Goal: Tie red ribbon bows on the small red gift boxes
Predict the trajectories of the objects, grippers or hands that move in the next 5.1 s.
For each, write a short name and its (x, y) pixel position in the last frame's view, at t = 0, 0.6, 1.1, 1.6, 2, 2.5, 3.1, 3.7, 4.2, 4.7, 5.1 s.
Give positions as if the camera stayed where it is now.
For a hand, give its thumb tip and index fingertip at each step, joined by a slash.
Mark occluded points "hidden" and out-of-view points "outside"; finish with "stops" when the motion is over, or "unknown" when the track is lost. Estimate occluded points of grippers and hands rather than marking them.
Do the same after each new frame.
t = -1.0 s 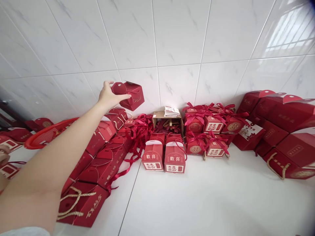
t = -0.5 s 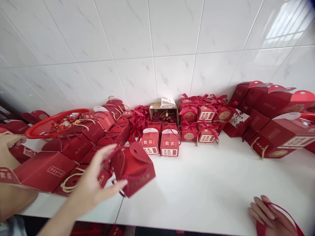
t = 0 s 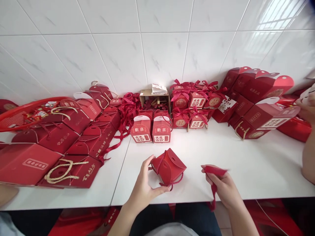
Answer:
small red gift box with cord handle: (168, 168) (168, 166) (168, 162) (164, 163) (165, 162) (168, 162) (167, 161) (163, 162) (164, 163) (165, 166) (167, 166)
red satin ribbon: (215, 180) (208, 183) (196, 186) (202, 183) (191, 176) (187, 171) (181, 178) (175, 170) (172, 162) (178, 177) (179, 179)
left hand: (166, 185)/(153, 157) (140, 159)/(137, 156) (160, 175)/(157, 175) (143, 186)/(149, 180) (158, 164)/(166, 158) (164, 158)/(169, 157) (162, 157)/(169, 157) (160, 147)/(159, 141) (151, 154)/(151, 152) (153, 160)/(148, 164) (155, 164)/(147, 169)
right hand: (206, 169)/(203, 170) (203, 165)/(203, 172) (194, 170)/(194, 177) (200, 166)/(201, 176) (190, 164)/(190, 175) (184, 163)/(186, 175) (178, 160)/(175, 150) (176, 150)/(174, 154) (186, 148)/(187, 155) (165, 152)/(165, 157) (166, 152)/(167, 158)

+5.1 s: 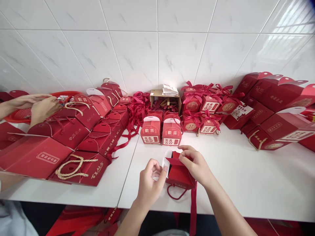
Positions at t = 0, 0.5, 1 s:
red satin ribbon: (193, 188) (196, 189) (186, 169)
left hand: (167, 168)/(158, 173) (167, 158)/(167, 167) (152, 156)/(150, 156)
right hand: (179, 157)/(179, 163) (177, 159)/(177, 163) (199, 176)/(197, 171)

